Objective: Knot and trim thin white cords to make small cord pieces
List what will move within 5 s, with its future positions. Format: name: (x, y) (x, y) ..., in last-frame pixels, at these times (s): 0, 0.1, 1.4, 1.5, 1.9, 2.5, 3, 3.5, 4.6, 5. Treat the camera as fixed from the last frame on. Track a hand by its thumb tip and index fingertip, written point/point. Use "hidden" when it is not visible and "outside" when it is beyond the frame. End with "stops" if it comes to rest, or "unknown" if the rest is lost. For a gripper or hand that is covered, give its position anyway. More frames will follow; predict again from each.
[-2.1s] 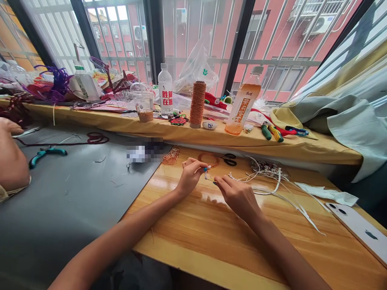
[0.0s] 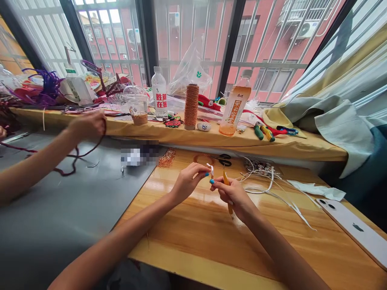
yellow tweezers: (228, 192) (228, 192) (231, 189) (230, 190) (229, 190) (227, 190) (214, 191) (217, 185) (216, 176) (220, 169)
short white cord piece: (210, 169) (211, 170) (213, 174) (214, 174) (213, 181) (212, 175) (208, 185) (205, 180) (204, 159) (208, 152)
left hand: (207, 174)/(211, 172) (208, 175)/(209, 173) (211, 178)/(213, 176) (212, 179)/(214, 177) (210, 180)/(215, 179) (212, 182)/(213, 180) (211, 181)/(209, 182) (206, 173)/(200, 174) (201, 164)/(209, 161) (199, 163)/(214, 161)
right hand: (211, 180)/(214, 186) (210, 181)/(214, 186) (215, 183)/(219, 192) (215, 184)/(218, 192) (214, 185)/(218, 194) (213, 184)/(216, 193) (214, 191)/(213, 193) (219, 184)/(216, 178) (222, 179)/(214, 171) (230, 175)/(220, 164)

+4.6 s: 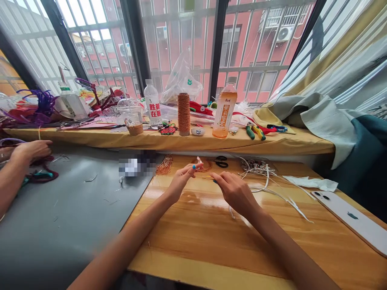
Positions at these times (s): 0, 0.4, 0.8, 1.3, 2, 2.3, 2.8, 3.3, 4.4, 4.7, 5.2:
yellow tweezers: (213, 178) (215, 171) (218, 169) (219, 174) (208, 195) (205, 198) (203, 196) (202, 199) (205, 196) (205, 194) (207, 193)
short white cord piece: (200, 163) (203, 156) (203, 156) (201, 169) (195, 184) stops
left hand: (197, 168)/(204, 165) (195, 167)/(209, 164) (198, 171)/(210, 166) (195, 166)/(199, 176) (194, 168)/(197, 169) (194, 169)/(197, 170) (193, 167)/(196, 169) (195, 169)/(196, 172) stops
right hand: (218, 181)/(210, 174) (225, 176)/(215, 167) (227, 175)/(217, 166) (227, 177)/(218, 173) (213, 192)/(207, 196) (207, 198)/(202, 200) (204, 196)/(202, 195) (204, 198)/(204, 201) (209, 196)/(204, 199) (203, 194)/(202, 193) (206, 197)/(201, 197)

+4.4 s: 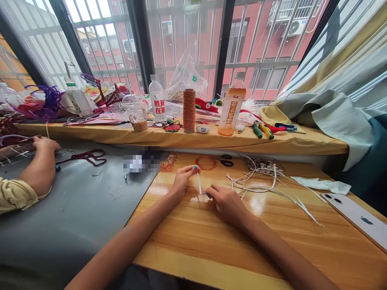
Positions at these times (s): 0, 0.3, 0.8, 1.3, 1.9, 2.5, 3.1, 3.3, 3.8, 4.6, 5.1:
yellow tweezers: (210, 195) (210, 193) (212, 192) (213, 192) (213, 190) stops
left hand: (200, 167)/(201, 171) (199, 167)/(200, 170) (200, 168)/(201, 172) (202, 169)/(202, 173) (202, 170)/(202, 175) (203, 172)/(205, 177) (204, 173)/(207, 176) (205, 175)/(208, 176) (204, 174)/(208, 176) (206, 175)/(207, 179) (207, 176)/(207, 180)
right hand: (214, 195)/(208, 198) (208, 193)/(207, 192) (211, 196)/(206, 196) (209, 193)/(206, 190) (211, 192)/(208, 190) (213, 189)/(210, 187) (212, 190)/(211, 190) (214, 188)/(212, 190) (212, 189)/(212, 192) (212, 188)/(209, 185) (212, 188)/(209, 187)

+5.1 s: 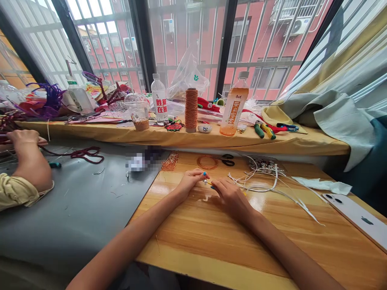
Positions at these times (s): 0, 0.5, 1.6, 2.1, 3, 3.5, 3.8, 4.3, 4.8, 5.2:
yellow tweezers: (215, 186) (216, 184) (215, 180) (217, 181) (242, 186) (233, 194) (232, 186) (232, 187) (241, 178) (233, 182)
short white cord piece: (206, 180) (206, 181) (207, 179) (209, 180) (208, 187) (207, 185) (206, 188) (204, 186) (211, 189) (212, 191)
left hand: (209, 175)/(209, 179) (209, 176)/(210, 180) (209, 175)/(210, 179) (209, 180)/(211, 179) (210, 186)/(213, 186) (207, 180)/(214, 181) (202, 185)/(211, 189) (199, 183)/(211, 182) (211, 190)/(214, 187) (210, 191)/(213, 191)
right hand: (214, 188)/(211, 186) (213, 186)/(211, 182) (217, 188)/(213, 182) (218, 184)/(215, 183) (239, 172)/(232, 165) (229, 177)/(223, 167) (234, 173)/(231, 165) (232, 179)/(226, 163) (227, 174)/(226, 181) (219, 181)/(220, 182)

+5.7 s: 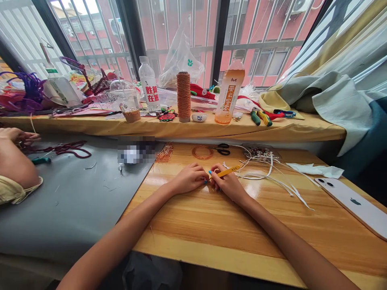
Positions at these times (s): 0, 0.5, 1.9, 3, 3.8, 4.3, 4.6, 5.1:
yellow tweezers: (226, 172) (223, 172) (234, 176) (232, 181) (229, 186) (239, 174) (239, 170) (228, 173)
short white cord piece: (207, 180) (207, 180) (204, 167) (205, 166) (205, 169) (204, 167) (206, 174) (203, 172)
left hand: (206, 181)/(209, 181) (206, 182)/(209, 183) (203, 167)/(204, 167) (203, 168)/(206, 169) (205, 171)/(208, 174) (204, 169)/(204, 174) (201, 166)/(200, 167) (203, 175)/(204, 167)
right hand: (211, 172)/(212, 173) (210, 171)/(209, 172) (217, 168)/(217, 165) (216, 170)/(216, 167) (215, 174)/(211, 172) (222, 164)/(223, 162) (223, 163)/(223, 161) (215, 170)/(214, 168)

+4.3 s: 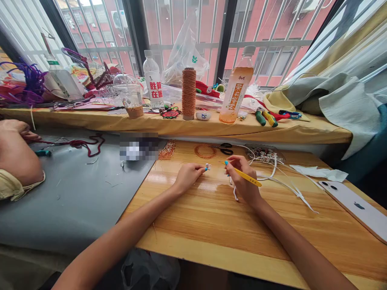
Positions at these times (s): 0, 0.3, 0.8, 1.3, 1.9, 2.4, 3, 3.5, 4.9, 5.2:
yellow tweezers: (243, 175) (243, 171) (232, 173) (236, 174) (234, 179) (228, 185) (235, 179) (230, 184) (227, 187) (230, 185)
left hand: (207, 169)/(207, 173) (204, 165)/(203, 166) (205, 174)/(206, 166) (205, 172)/(207, 168) (206, 170)/(210, 172) stops
right hand: (226, 164)/(227, 162) (227, 163)/(227, 161) (218, 170)/(217, 167) (220, 168)/(219, 165) (220, 170)/(219, 167) (215, 174)/(213, 172) (221, 169)/(221, 166) (216, 173)/(215, 171) stops

